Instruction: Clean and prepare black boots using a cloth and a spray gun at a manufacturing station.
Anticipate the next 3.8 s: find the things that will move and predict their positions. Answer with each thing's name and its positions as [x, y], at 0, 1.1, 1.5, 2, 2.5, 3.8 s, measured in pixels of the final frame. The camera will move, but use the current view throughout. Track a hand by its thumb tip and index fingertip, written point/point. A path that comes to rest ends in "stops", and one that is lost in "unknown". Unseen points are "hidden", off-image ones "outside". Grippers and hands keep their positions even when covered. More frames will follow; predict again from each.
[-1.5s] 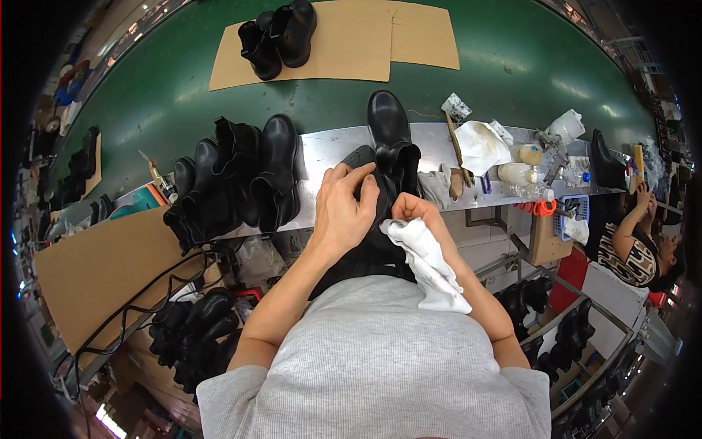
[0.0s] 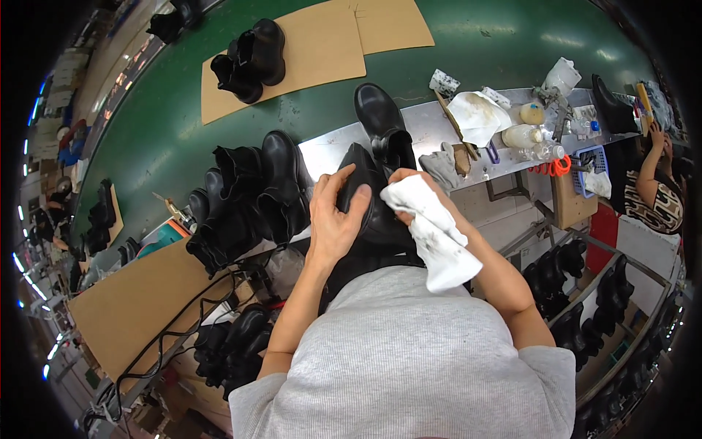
black ankle boot: [371, 203] [375, 216] stops
white wiping cloth: [432, 230] [448, 257] stops
left hand: [363, 189]/[353, 170] [379, 209]/[368, 192] stops
right hand: [393, 195]/[390, 194] [408, 228]/[404, 223] [405, 235]/[406, 226] [403, 236]/[410, 230] stops

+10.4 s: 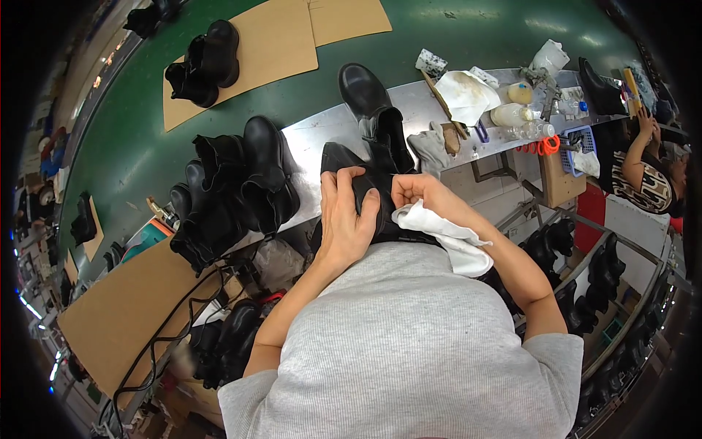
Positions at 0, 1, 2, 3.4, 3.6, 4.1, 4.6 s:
black ankle boot: [369, 198] [372, 205] [310, 123] [305, 156] stops
black ankle boot: [373, 113] [373, 113] [373, 113] [395, 122] [402, 155] [400, 175] [400, 174]
white wiping cloth: [445, 235] [510, 209] [547, 165] [519, 192] [482, 201] [470, 202] [471, 209]
left hand: [371, 194]/[358, 173] [299, 193]/[316, 178] [260, 151]/[284, 141] [401, 170]/[364, 127] [398, 187]/[388, 140] [398, 219]/[404, 169] [398, 220]/[404, 170]
right hand: [395, 219]/[403, 210] [522, 170]/[513, 159] [562, 136]/[567, 126] [492, 152]/[480, 126] [454, 176]/[439, 148] [433, 188]/[429, 185] [426, 194]/[433, 184]

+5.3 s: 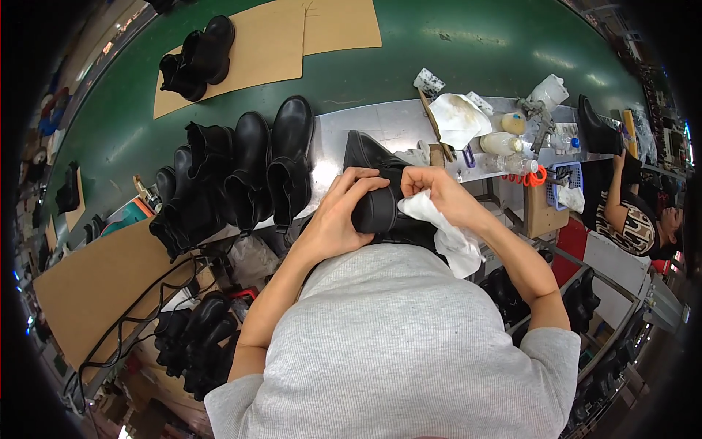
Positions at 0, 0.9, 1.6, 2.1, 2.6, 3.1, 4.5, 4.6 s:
right hand: [410, 209]/[413, 202] [408, 225]/[412, 212] [407, 219]/[414, 213] [405, 217]/[413, 211] [403, 198]/[405, 197] [405, 215]/[410, 204] [407, 207]/[408, 205] [406, 189]/[403, 188]

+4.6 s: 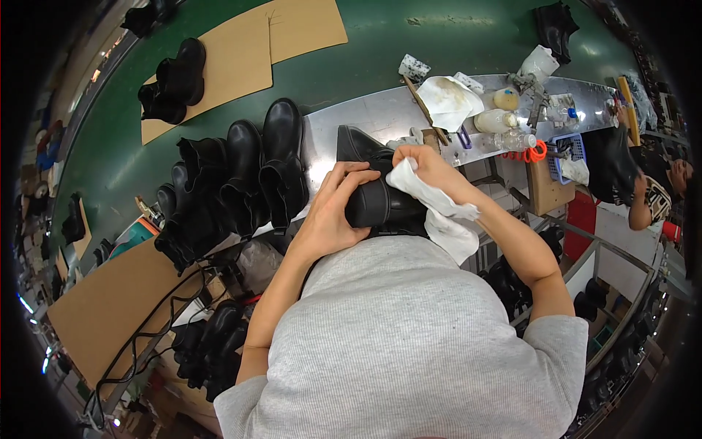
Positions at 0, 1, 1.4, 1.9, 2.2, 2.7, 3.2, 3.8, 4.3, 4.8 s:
black ankle boot: [376, 187] [359, 101] [318, 99] [331, 106] [343, 99] [340, 106] [353, 108] [387, 122] [395, 120] [336, 95]
white wiping cloth: [437, 209] [429, 181] [393, 168] [442, 106] [481, 163] [472, 168] [504, 151] [438, 192] [443, 187] [387, 147]
small bottle of cream-colored liquid: [495, 121] [495, 121] [495, 121] [495, 121] [495, 121] [519, 134] [494, 124] stops
left hand: [366, 225]/[377, 178] [366, 147]/[323, 113] [333, 146]/[279, 126] [344, 146]/[295, 124] [357, 139]/[306, 114] [344, 143]/[301, 119] [368, 154]/[318, 126] [413, 178]/[365, 147] [420, 174]/[376, 144] [367, 141]/[311, 125]
right hand: [399, 177]/[396, 176] [401, 131]/[401, 111] [399, 126]/[395, 114] [452, 86]/[451, 79] [504, 141]/[512, 135] [481, 162]/[495, 139] [514, 125]/[507, 116] [398, 150]/[417, 132] [415, 145]/[425, 139] [355, 115]/[353, 96]

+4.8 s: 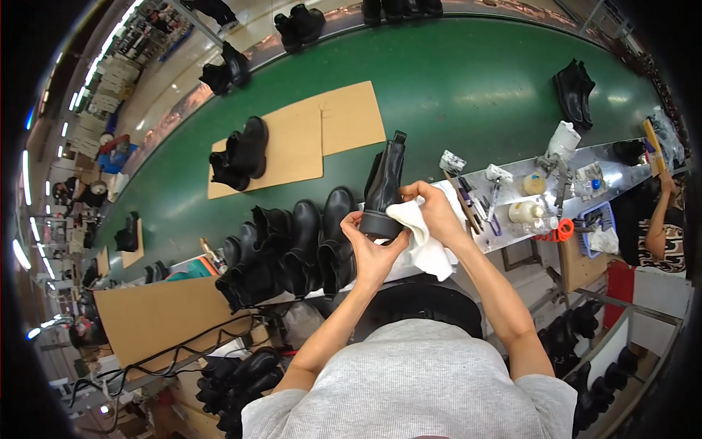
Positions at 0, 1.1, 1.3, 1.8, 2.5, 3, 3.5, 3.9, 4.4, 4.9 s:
black ankle boot: [337, 239] [332, 256] [342, 266] [384, 244] [398, 236] [366, 254] [318, 258] [341, 225] [350, 239] [349, 225]
black ankle boot: [384, 192] [359, 201] [359, 201] [359, 201] [359, 201] [359, 201] [359, 201] [359, 201] [392, 217] [393, 202]
white wiping cloth: [422, 237] [439, 233] [422, 266] [443, 271] [459, 251] [420, 254] [402, 279] [474, 213] stops
left hand: [406, 232]/[363, 216] [330, 261]/[322, 256] [339, 228]/[330, 219] [384, 195]/[378, 196] [390, 187]/[387, 186] [344, 207]/[343, 203] [280, 232]/[271, 228] [341, 274]/[338, 268] [347, 218]/[312, 204] [345, 207]/[338, 184]
right hand: [398, 210]/[398, 193] [407, 224]/[391, 214] [384, 270]/[366, 262] [395, 260]/[412, 244] [409, 252]/[426, 229] [388, 254]/[375, 242] [387, 252]/[370, 248] [401, 205]/[410, 181] [383, 201]/[388, 177] [390, 180]/[380, 187]

